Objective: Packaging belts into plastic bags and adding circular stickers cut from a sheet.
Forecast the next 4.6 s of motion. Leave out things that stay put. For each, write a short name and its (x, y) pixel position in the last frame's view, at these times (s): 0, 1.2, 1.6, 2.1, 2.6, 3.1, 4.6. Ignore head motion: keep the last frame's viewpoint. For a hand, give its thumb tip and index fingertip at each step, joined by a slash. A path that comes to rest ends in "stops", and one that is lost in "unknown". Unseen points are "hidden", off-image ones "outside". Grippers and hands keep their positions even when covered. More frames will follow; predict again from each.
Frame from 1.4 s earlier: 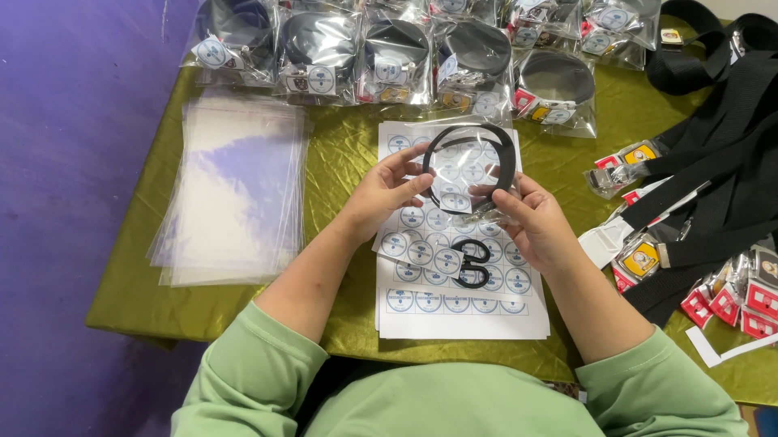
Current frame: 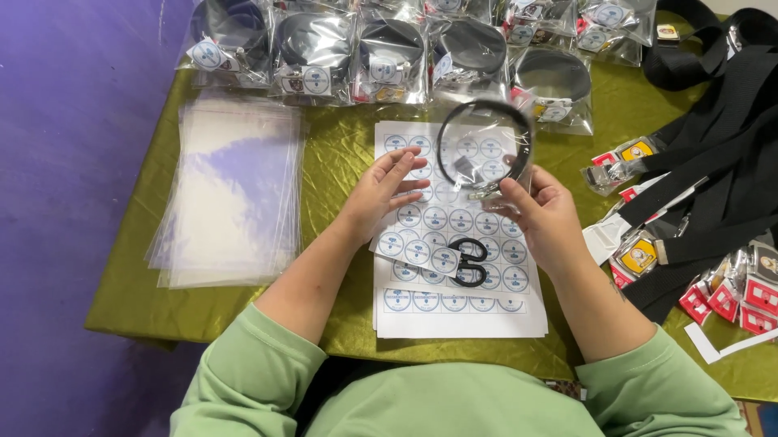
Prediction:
coiled black belt: (483, 146) (470, 152) (468, 151) (449, 147) (427, 147) (425, 152) (457, 194)
clear plastic bag: (483, 143) (472, 152) (470, 151) (466, 149) (472, 145) (473, 156) (487, 209)
single cut round-logo sticker: (464, 168) (457, 142) (443, 154) (428, 173) (405, 169) (399, 171) (438, 204)
left hand: (409, 153)/(419, 152) (403, 148)/(422, 146) (423, 163)/(421, 148) (404, 153)/(407, 142) (387, 142)/(386, 138) (385, 144)/(387, 137) (417, 164)/(422, 161)
right hand: (504, 182)/(503, 168) (492, 188)/(493, 162) (487, 193)/(493, 160) (552, 176)/(543, 153) (561, 152)/(575, 143) (563, 170)/(544, 153) (505, 232)/(465, 204)

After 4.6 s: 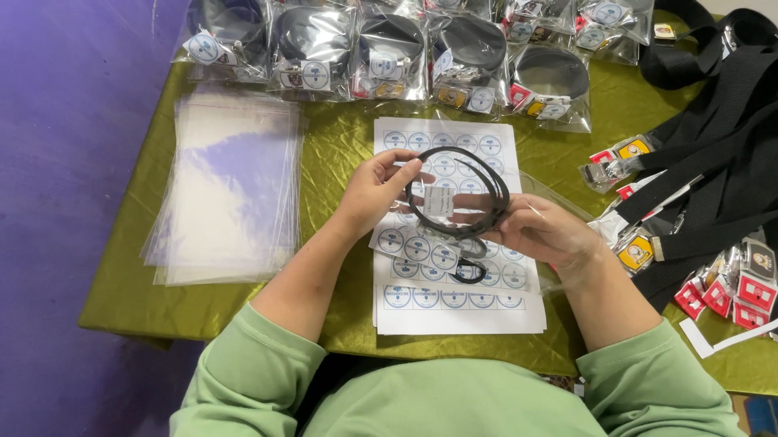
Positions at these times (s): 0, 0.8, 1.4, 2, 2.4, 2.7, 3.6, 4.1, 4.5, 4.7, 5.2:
coiled black belt: (456, 192) (421, 172) (417, 169) (424, 171) (424, 170) (423, 170) (422, 169) (433, 175) (444, 181) stops
clear plastic bag: (486, 206) (458, 186) (457, 185) (461, 187) (462, 187) (461, 187) (460, 186) (468, 198) (480, 203) stops
single cut round-logo sticker: (438, 202) (486, 201) (467, 205) (468, 199) (454, 206) (450, 207) (460, 207) (439, 218) (445, 217) (441, 221) (442, 224)
left hand: (417, 161)/(421, 159) (383, 146)/(388, 151) (397, 165)/(385, 146) (418, 175)/(414, 149) (417, 172)/(412, 147) (417, 172)/(413, 148) (414, 172)/(409, 147) (422, 179)/(421, 155) (429, 181)/(435, 159) (431, 183)/(438, 161) (433, 187)/(440, 165)
right hand: (504, 230)/(464, 202) (502, 213)/(487, 188) (480, 223)/(478, 201) (476, 207)/(475, 205) (471, 209)/(468, 212) (467, 209)/(469, 203) (472, 208)/(470, 198) (458, 228)/(448, 210) (465, 218)/(457, 203) (453, 222)/(450, 213) (450, 226)/(451, 217)

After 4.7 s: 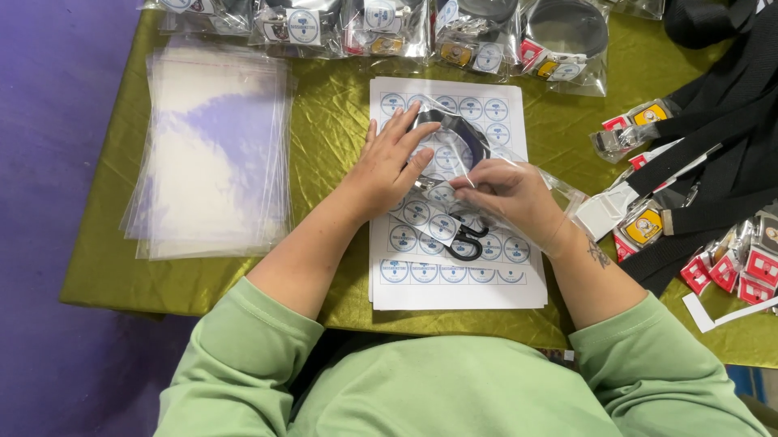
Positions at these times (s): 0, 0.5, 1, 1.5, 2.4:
single cut round-logo sticker: (442, 192) (443, 194) (461, 186) (477, 194) (492, 185)
right hand: (455, 193)/(452, 182) (452, 197)/(454, 188) (483, 194)/(477, 189) (487, 184)/(481, 173) (495, 185)/(486, 172)

